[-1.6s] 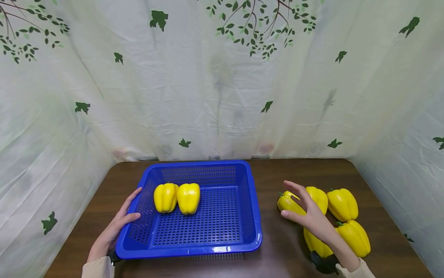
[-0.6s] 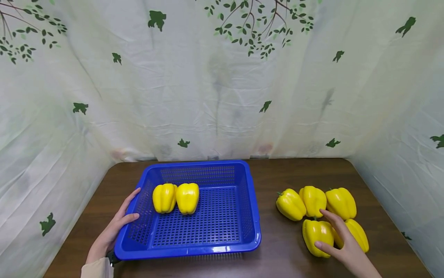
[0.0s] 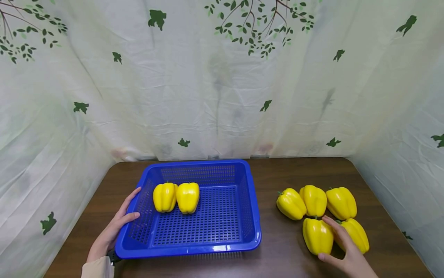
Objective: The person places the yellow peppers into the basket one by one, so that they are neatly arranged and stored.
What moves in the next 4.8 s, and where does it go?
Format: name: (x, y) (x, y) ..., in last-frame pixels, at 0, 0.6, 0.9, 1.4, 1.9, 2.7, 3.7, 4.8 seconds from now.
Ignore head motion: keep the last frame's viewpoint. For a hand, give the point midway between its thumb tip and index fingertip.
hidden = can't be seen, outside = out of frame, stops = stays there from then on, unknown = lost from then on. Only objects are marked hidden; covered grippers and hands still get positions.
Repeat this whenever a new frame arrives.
yellow bell pepper: (318, 236) (314, 239) (313, 239) (311, 236) (303, 222) (268, 198) (238, 187) (212, 178)
right hand: (313, 233) (307, 235) (305, 234) (306, 231) (300, 216) (267, 194) (234, 184) (207, 175)

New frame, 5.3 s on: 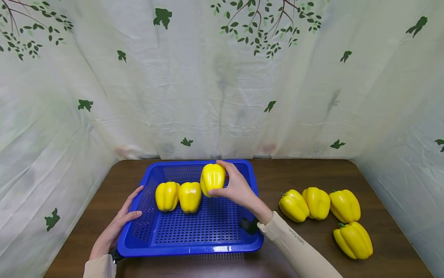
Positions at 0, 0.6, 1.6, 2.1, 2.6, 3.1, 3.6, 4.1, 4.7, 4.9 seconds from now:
yellow bell pepper: (213, 180) (211, 187) (211, 192) (211, 193) (210, 192) (211, 194) stops
right hand: (206, 176) (204, 183) (204, 188) (203, 190) (202, 189) (202, 187) (203, 183) (207, 177) (226, 172) (233, 171)

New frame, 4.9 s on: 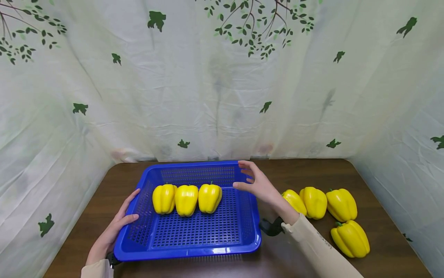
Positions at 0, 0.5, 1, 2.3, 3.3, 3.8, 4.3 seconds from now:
yellow bell pepper: (295, 202) (295, 202) (295, 202) (295, 202) (287, 205) stops
right hand: (230, 172) (243, 175) (261, 184) (287, 195) (283, 202) (281, 203) (278, 204)

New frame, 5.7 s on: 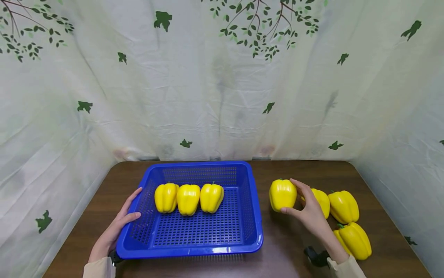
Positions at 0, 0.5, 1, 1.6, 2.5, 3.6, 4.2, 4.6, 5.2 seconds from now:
yellow bell pepper: (282, 195) (275, 184) (257, 180) (238, 186) (233, 190) (230, 194) (230, 193) (231, 197) (231, 197)
right hand: (279, 193) (272, 182) (254, 178) (233, 183) (227, 188) (224, 192) stops

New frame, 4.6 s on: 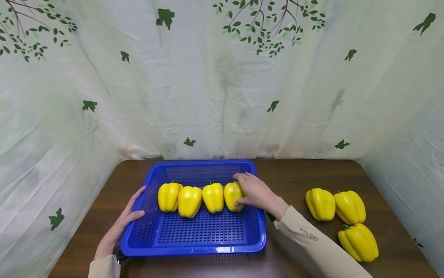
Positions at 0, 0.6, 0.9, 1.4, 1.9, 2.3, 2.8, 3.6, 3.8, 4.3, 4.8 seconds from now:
right hand: (228, 190) (227, 189) (228, 189) (238, 186) (255, 185) (272, 187) (290, 190) (310, 195) (313, 198) (314, 203) (315, 205)

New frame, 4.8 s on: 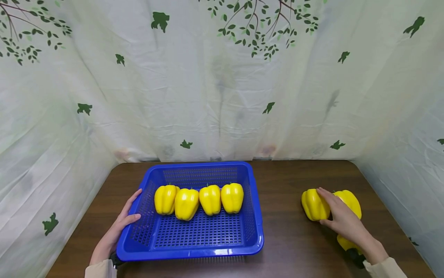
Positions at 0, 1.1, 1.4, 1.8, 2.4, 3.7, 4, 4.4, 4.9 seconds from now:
yellow bell pepper: (315, 205) (299, 207) (296, 205) (292, 202) (278, 194) (218, 197) (201, 203) (186, 207) (171, 214)
right hand: (311, 205) (293, 207) (289, 205) (286, 201) (275, 194) (214, 196) (196, 200) (180, 205) (166, 211)

